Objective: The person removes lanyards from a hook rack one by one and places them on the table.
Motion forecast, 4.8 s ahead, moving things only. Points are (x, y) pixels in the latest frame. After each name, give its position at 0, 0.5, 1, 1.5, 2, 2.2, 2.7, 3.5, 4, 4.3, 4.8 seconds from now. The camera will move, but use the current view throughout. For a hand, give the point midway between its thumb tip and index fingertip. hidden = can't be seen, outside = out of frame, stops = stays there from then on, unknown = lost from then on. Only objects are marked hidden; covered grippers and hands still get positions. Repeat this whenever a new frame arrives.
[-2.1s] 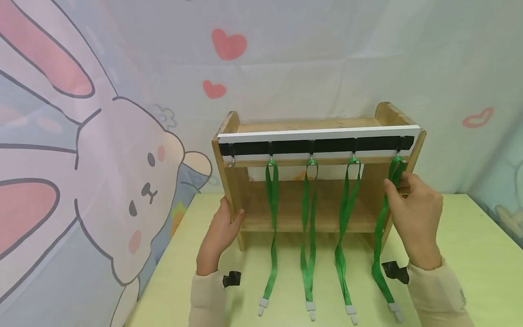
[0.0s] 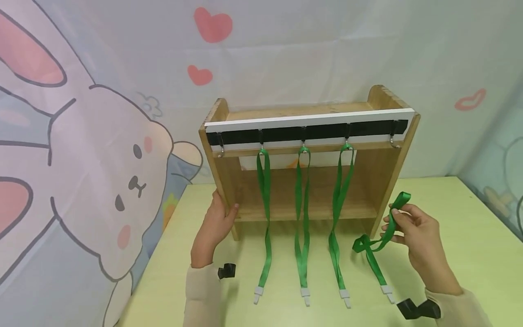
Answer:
green lanyard with white clip: (374, 245) (373, 258) (370, 262) (367, 261) (366, 263) (366, 264) (367, 264) (356, 265) stops
right hand: (379, 206) (369, 224) (362, 235) (359, 244) (359, 246) (361, 246) (365, 243) (355, 223) (348, 194) (346, 182) (335, 176)

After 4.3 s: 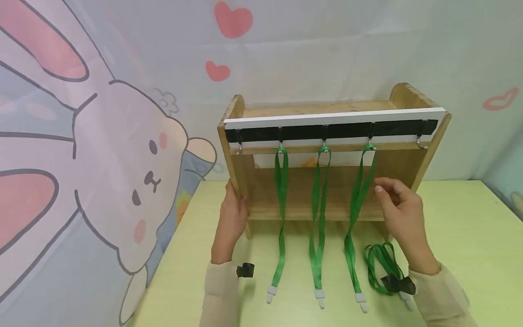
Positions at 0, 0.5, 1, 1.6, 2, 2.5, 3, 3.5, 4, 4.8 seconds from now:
green lanyard with white clip: (352, 224) (352, 224) (351, 224) (351, 223) (353, 223) (351, 229) (351, 240) (350, 250) (345, 256) (343, 264)
right hand: (365, 183) (355, 177) (351, 176) (350, 177) (353, 178) (353, 193) (348, 214) (344, 227) (334, 240) (334, 251)

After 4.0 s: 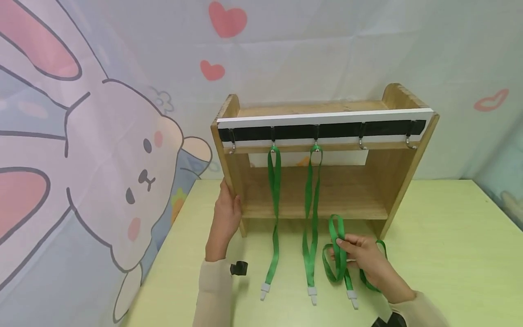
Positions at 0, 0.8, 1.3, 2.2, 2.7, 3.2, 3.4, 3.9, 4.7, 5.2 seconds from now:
green lanyard with white clip: (337, 254) (336, 262) (335, 264) (338, 264) (338, 263) (327, 258) stops
right hand: (327, 238) (327, 249) (332, 253) (336, 252) (338, 250) (328, 225) (323, 212) (314, 186) (301, 175) (305, 172)

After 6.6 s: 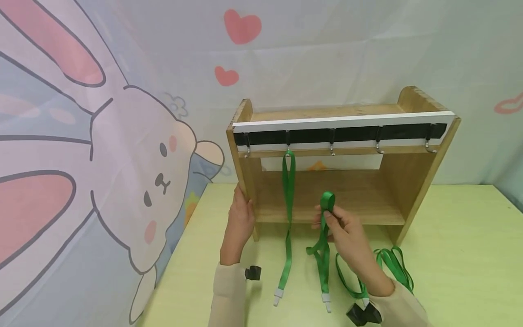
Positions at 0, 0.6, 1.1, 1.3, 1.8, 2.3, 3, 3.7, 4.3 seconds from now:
green lanyard with white clip: (322, 245) (320, 255) (316, 265) (313, 267) (315, 267) (314, 270) stops
right hand: (314, 209) (310, 229) (307, 242) (304, 248) (307, 251) (311, 258) (313, 263) (318, 258) (315, 243)

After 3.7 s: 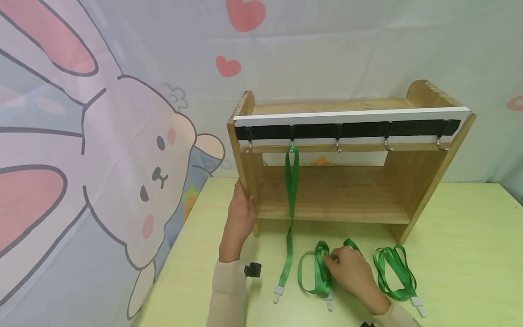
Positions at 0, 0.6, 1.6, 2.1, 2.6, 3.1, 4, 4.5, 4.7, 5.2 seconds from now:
green lanyard with white clip: (316, 271) (304, 271) stops
green lanyard with white clip: (292, 221) (292, 221) (292, 221) (292, 221) (292, 221) (289, 220) (282, 228) (283, 234) (281, 236) (280, 247)
right hand: (319, 256) (316, 241) (305, 194) (298, 182) (289, 178) (284, 182) (275, 193) (272, 212) (272, 217) (274, 227)

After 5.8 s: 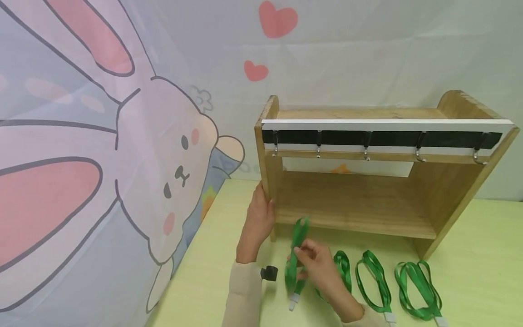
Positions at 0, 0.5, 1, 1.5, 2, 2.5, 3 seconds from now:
green lanyard with white clip: (295, 262) (292, 268) (291, 274) (291, 277) stops
right hand: (288, 244) (286, 254) (288, 260) (287, 266) (289, 265) (296, 265) (297, 252)

